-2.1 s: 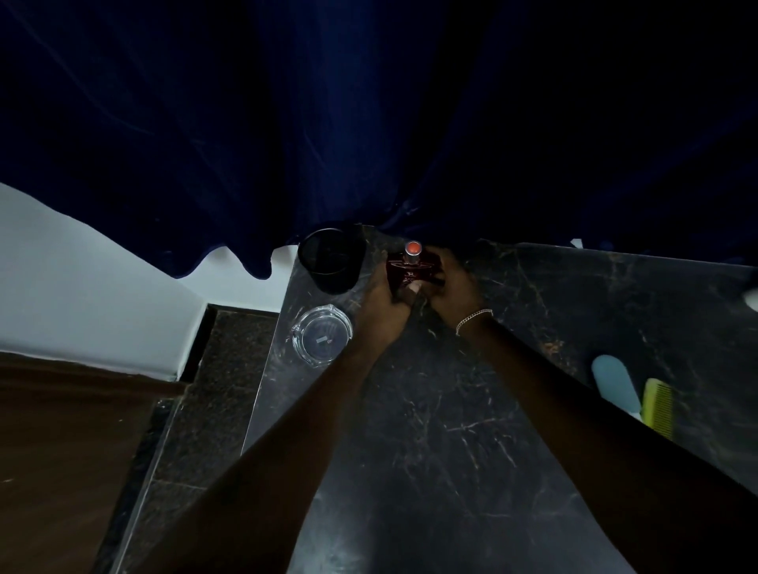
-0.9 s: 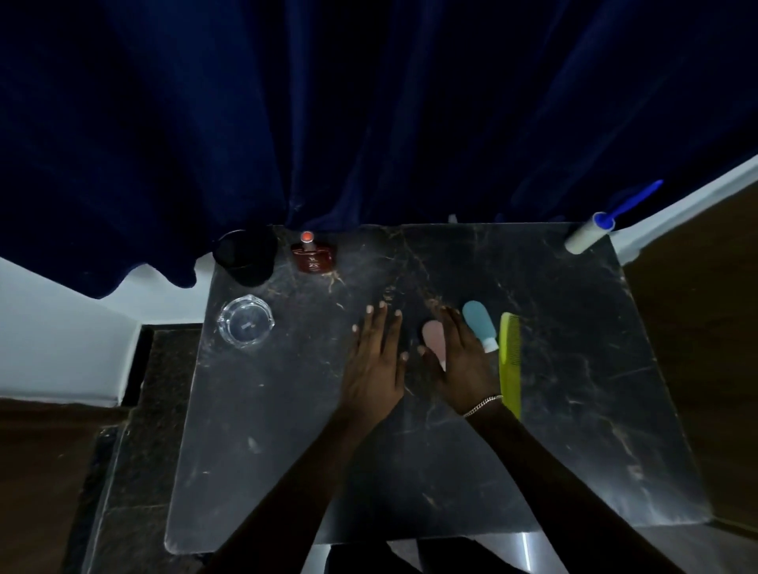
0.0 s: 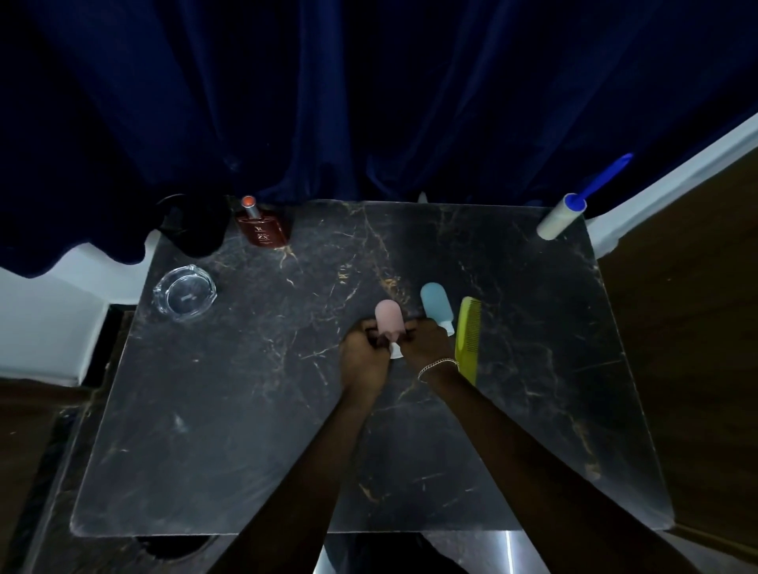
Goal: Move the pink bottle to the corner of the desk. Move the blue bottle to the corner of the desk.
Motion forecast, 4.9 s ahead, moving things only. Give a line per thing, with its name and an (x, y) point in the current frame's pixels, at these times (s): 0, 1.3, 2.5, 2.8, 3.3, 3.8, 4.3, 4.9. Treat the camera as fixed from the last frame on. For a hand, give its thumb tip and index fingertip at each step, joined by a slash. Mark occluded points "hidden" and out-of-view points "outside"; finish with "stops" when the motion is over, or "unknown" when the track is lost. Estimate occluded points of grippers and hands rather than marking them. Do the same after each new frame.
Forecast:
pink squeeze bottle: (391, 324) (266, 266) stops
light blue squeeze bottle: (437, 307) (437, 307) (437, 307) (437, 307) (437, 307) (437, 305) (430, 304) (339, 312)
left hand: (389, 335)/(386, 326) (254, 279)/(250, 262) (256, 299)/(237, 252) (318, 304)/(300, 255) (430, 313)/(413, 271) (441, 306)/(425, 301) (429, 315)/(416, 302) (338, 328)/(327, 312)
right hand: (402, 332)/(405, 335) (270, 278)/(277, 259) (274, 296)/(301, 242) (343, 309)/(370, 256) (454, 310)/(480, 277) (448, 311)/(452, 309) (437, 319)/(437, 303) (333, 336)/(343, 330)

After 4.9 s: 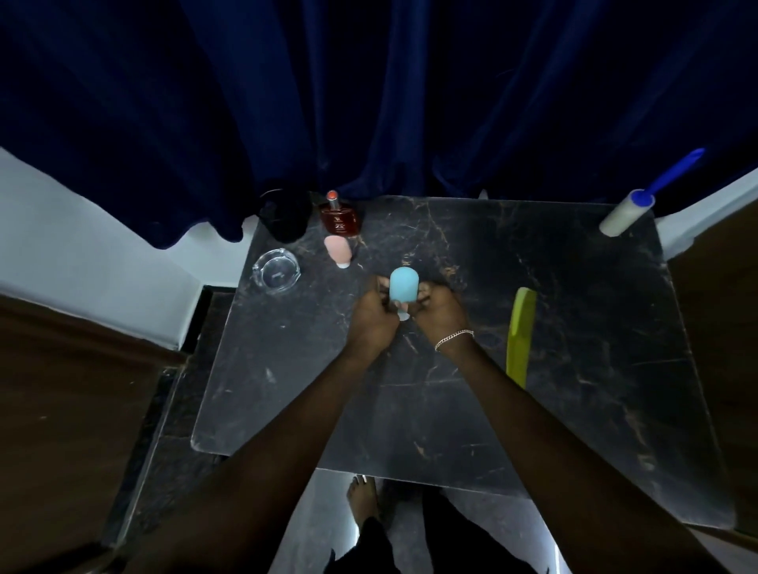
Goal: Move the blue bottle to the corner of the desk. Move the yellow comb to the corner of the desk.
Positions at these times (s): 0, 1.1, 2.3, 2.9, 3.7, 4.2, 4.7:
light blue squeeze bottle: (404, 290) (334, 293) stops
yellow comb: (520, 338) (520, 338) (520, 338) (520, 338) (516, 334) (514, 337) (508, 285)
left hand: (403, 303)/(394, 289) (326, 306)/(320, 290) (335, 357)/(323, 308) (456, 353)/(449, 305) (499, 339)/(503, 334) (507, 348)/(514, 343) (484, 292)/(487, 292)
right hand: (398, 309)/(407, 306) (338, 306)/(347, 283) (361, 358)/(390, 315) (475, 356)/(501, 317) (523, 346)/(530, 328) (520, 352)/(519, 342) (499, 309)/(500, 302)

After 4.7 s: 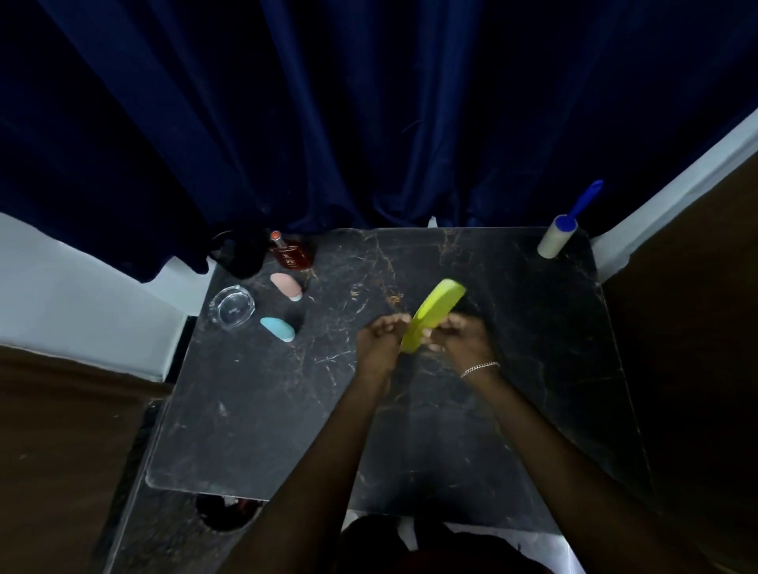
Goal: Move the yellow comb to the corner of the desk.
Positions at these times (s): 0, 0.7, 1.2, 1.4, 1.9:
yellow comb: (431, 315) (360, 311) (351, 300) stops
left hand: (407, 323)/(411, 323) (349, 315)/(349, 303) (343, 305)/(346, 290) (342, 295)/(344, 293) (340, 303)/(340, 299)
right hand: (426, 338)/(427, 330) (373, 311)/(376, 296) (360, 304)/(357, 292) (356, 304)/(351, 294) (344, 300)/(348, 300)

